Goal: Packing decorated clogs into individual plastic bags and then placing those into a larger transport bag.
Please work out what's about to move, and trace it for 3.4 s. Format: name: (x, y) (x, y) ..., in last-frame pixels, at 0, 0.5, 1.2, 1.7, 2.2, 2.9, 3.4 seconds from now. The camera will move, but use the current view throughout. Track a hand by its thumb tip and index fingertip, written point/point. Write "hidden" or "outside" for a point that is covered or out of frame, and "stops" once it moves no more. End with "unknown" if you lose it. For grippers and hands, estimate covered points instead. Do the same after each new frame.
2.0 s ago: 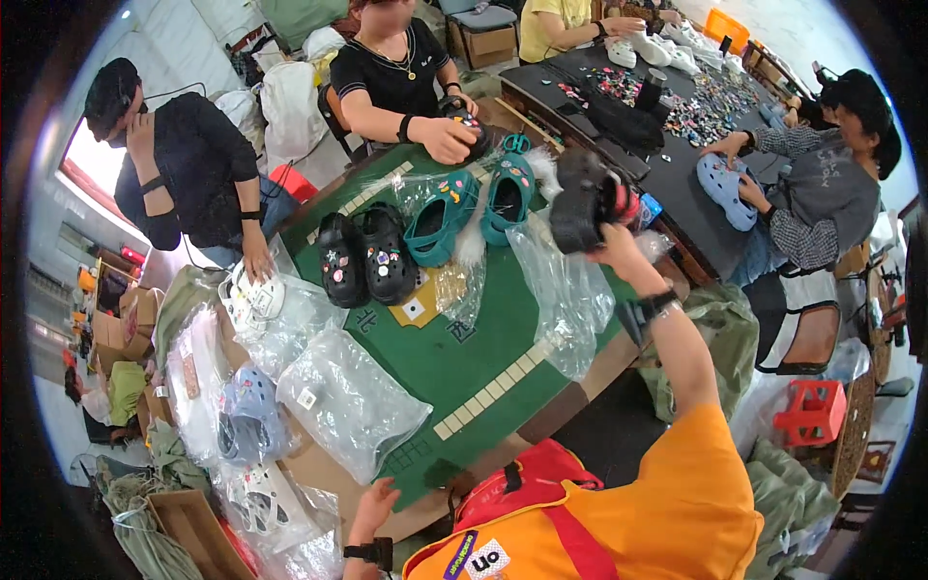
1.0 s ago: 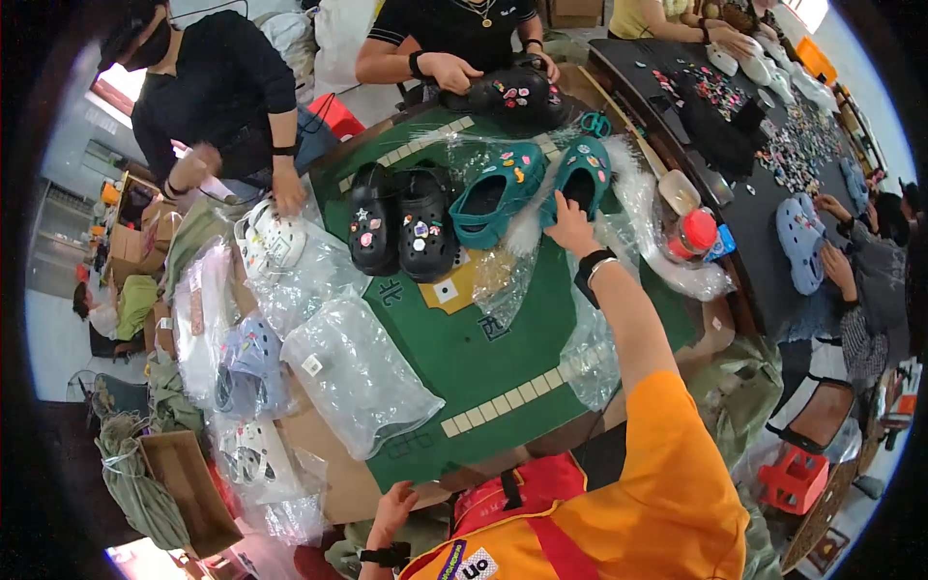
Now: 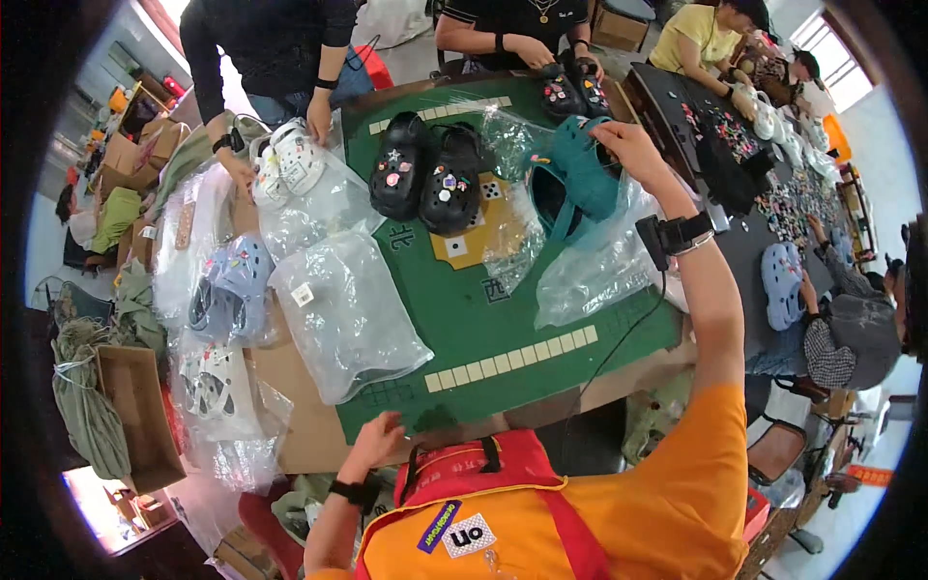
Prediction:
teal clog with charms: (586, 167) (550, 251) (604, 238) (621, 260) stops
teal clog with charms: (554, 196) (507, 295) (546, 280) stops
clear plastic bag: (597, 273) (597, 273) (597, 273) (548, 383) (429, 360) (407, 391) (439, 374)
left hand: (403, 429)/(398, 414) (467, 388)/(466, 373) (473, 400)/(472, 387) (475, 411)/(473, 386) (386, 363)/(396, 358) (330, 365)/(344, 355) (337, 377)/(321, 364)
right hand: (597, 135)/(593, 136) (576, 229)/(572, 228) (616, 279)/(619, 245) (560, 362)/(568, 343) (452, 394)/(447, 357) (461, 383)/(459, 373) (507, 356)/(509, 339)

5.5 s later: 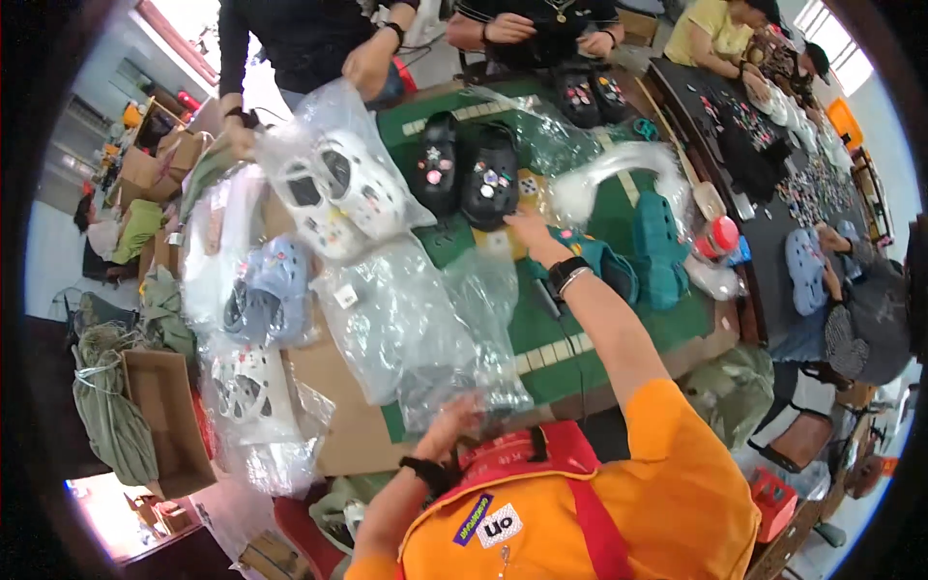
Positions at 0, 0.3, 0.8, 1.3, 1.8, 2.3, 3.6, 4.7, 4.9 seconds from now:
clear plastic bag: (471, 341) (459, 353) (469, 364) (466, 347) (454, 381) (365, 356) (479, 346) (505, 233) (523, 245)
pair of black clogs with charms: (465, 170) (461, 171) (456, 171) (452, 144) (511, 260) (535, 355) (529, 417) (521, 351) (521, 351)
left hand: (481, 395)/(488, 391) (464, 418)/(474, 420) (474, 428)/(481, 429) (463, 408)/(470, 412) (436, 377)/(444, 378) (292, 388)/(307, 375) (497, 366)/(499, 330) (557, 383)/(527, 369) (561, 373)/(534, 367)
right hand: (519, 215)/(525, 207) (491, 193)/(511, 169) (458, 154)/(447, 130) (478, 126)/(478, 117) (557, 303)/(572, 265) (548, 374)/(556, 359) (593, 299)/(573, 285) (616, 233)/(620, 178) (613, 239)/(615, 185)

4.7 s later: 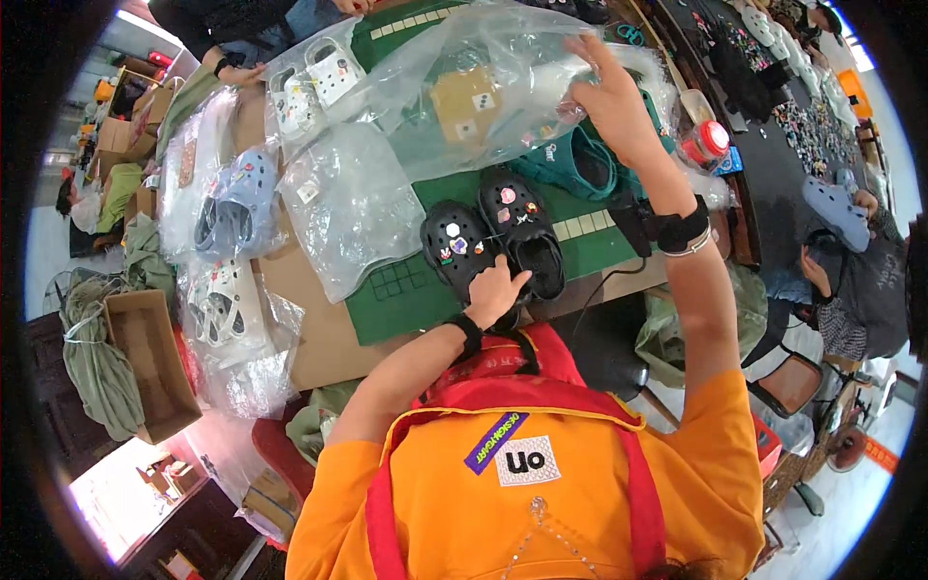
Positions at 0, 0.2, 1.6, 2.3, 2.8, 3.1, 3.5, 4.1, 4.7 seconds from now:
clear plastic bag: (457, 90) (476, 100) (389, 155) (416, 152) (418, 135) (420, 146) (430, 178) (413, 196) (402, 183)
pair of black clogs with charms: (493, 239) (493, 239) (434, 301) (383, 264) (435, 273) (430, 249) (408, 245) (410, 249) (425, 241)
left hand: (530, 273)/(500, 259) (534, 263)/(506, 257) (365, 336)/(378, 310) (365, 298)/(368, 284) (376, 312)/(387, 294) (382, 271)/(391, 257) (379, 258)/(382, 243) (407, 256)/(393, 242) (410, 253)/(404, 240)
right hand: (578, 87)/(582, 37) (573, 91)/(575, 42) (483, 216)/(432, 162) (477, 220)/(429, 158) (520, 166)/(481, 115) (524, 221)/(497, 150) (496, 247)/(447, 221) (444, 263)/(404, 244) (497, 241)/(492, 239)

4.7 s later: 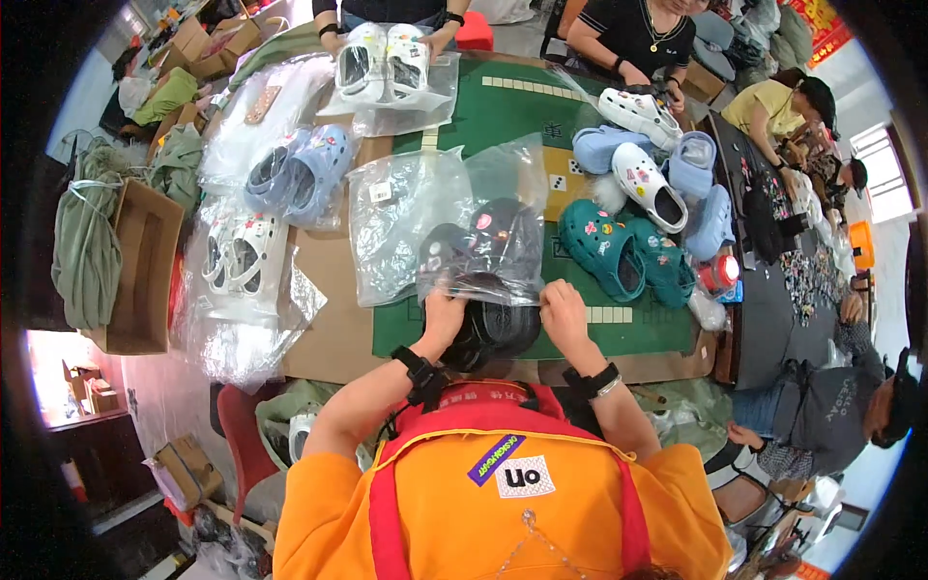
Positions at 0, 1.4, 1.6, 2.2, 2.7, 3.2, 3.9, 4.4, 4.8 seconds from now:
clear plastic bag: (486, 225) (515, 248) (515, 249) (513, 256) (520, 240) (514, 249) (491, 291) (458, 305) (466, 313)
pair of black clogs with charms: (481, 283) (513, 256) (512, 259) (513, 263) (513, 248) (499, 245) (486, 288) (447, 302) (452, 309)
left hand: (467, 288)/(465, 275) (488, 292)/(496, 271) (452, 284)/(449, 264) (446, 246)/(451, 247) (396, 209)/(403, 188) (455, 271)/(466, 223) (403, 327)/(409, 302) (461, 346)/(487, 325) (504, 325)/(505, 317)
right hand: (548, 304)/(546, 300) (554, 337)/(555, 328) (554, 336)/(557, 329) (577, 316)/(578, 310) (642, 244)/(640, 231) (603, 258)/(591, 251) (592, 285)/(575, 282) (563, 299)/(545, 306) (526, 349)/(526, 308)

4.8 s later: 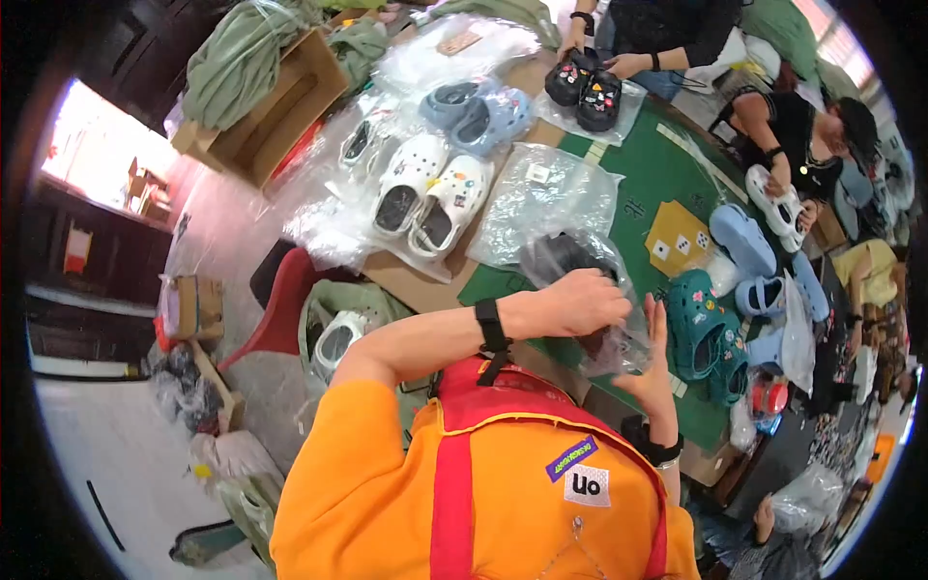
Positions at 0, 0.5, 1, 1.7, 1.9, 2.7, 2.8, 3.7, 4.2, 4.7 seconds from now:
clear plastic bag: (587, 293) (558, 321) (413, 309) (322, 331) (300, 358) (304, 402) (290, 411) (328, 368) (317, 381) (314, 384)
pair of black clogs with charms: (577, 283) (560, 325) (415, 322) (327, 343) (302, 367) (301, 400) (288, 409) (323, 370) (316, 384) (313, 386)
large green woven sack: (345, 326) (345, 326) (345, 326) (365, 372) (343, 396) (327, 382) (332, 378) (326, 373) (338, 359) (338, 366)
left hand: (612, 320)/(616, 314) (590, 356)/(596, 267) (274, 348)/(266, 321) (355, 433)/(352, 432) (306, 438)/(308, 434) (288, 440)/(295, 432) (297, 443)/(302, 436) (307, 433)/(310, 426) (321, 440)/(325, 435) (294, 432)/(301, 433)
right hand: (620, 349)/(637, 316) (616, 330)/(615, 315) (460, 278)/(466, 253) (301, 304)/(312, 277) (278, 332)/(288, 326) (322, 390)/(311, 390) (305, 397)/(295, 395) (318, 350)/(305, 335) (338, 415)/(319, 394) (423, 389)/(417, 377)

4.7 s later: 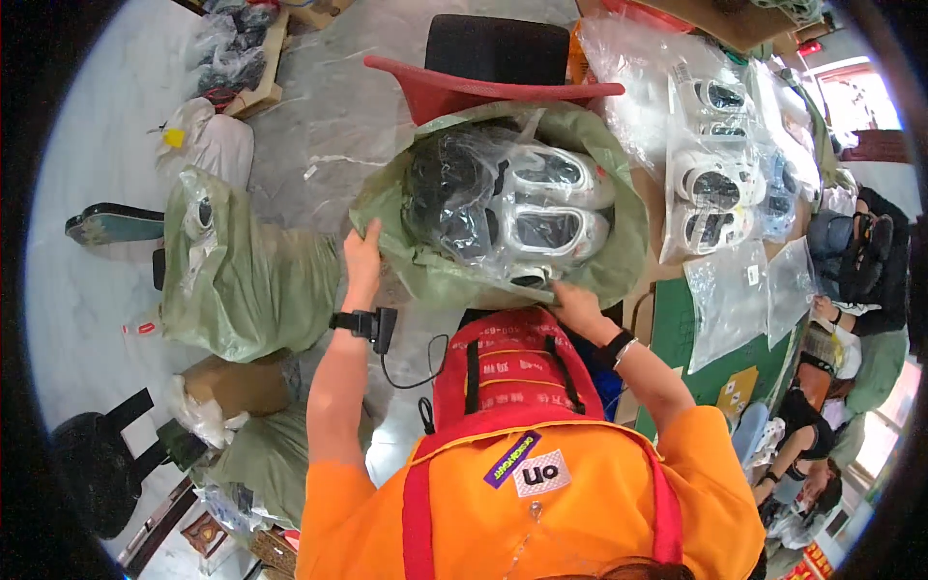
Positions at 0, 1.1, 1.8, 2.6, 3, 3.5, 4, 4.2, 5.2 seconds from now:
clear plastic bag: (457, 196) (452, 199) (456, 239) (433, 288) (437, 289) (336, 268) (222, 420) (209, 455) outside
pair of black clogs with charms: (452, 196) (449, 199) (453, 237) (431, 286) (436, 286) (332, 263) (218, 415) (206, 450) outside
large green woven sack: (500, 206) (503, 208) (484, 257) (469, 291) (474, 302) (383, 303) (256, 436) (244, 464) (347, 577)
left hand: (375, 220)/(375, 224) (404, 137)/(410, 127) (401, 143)/(410, 145) (428, 174)/(436, 172) (474, 189)/(482, 195) (457, 166)/(461, 182) (358, 400)/(357, 400) (330, 471)/(323, 470) outside
right hand: (551, 310)/(553, 293) (531, 291)/(566, 318) (512, 356)/(506, 332) (462, 372)/(462, 367) (481, 384)/(488, 362) (338, 414)/(331, 388) (206, 472)/(204, 459) (191, 479)/(190, 465) (257, 576)/(259, 569)

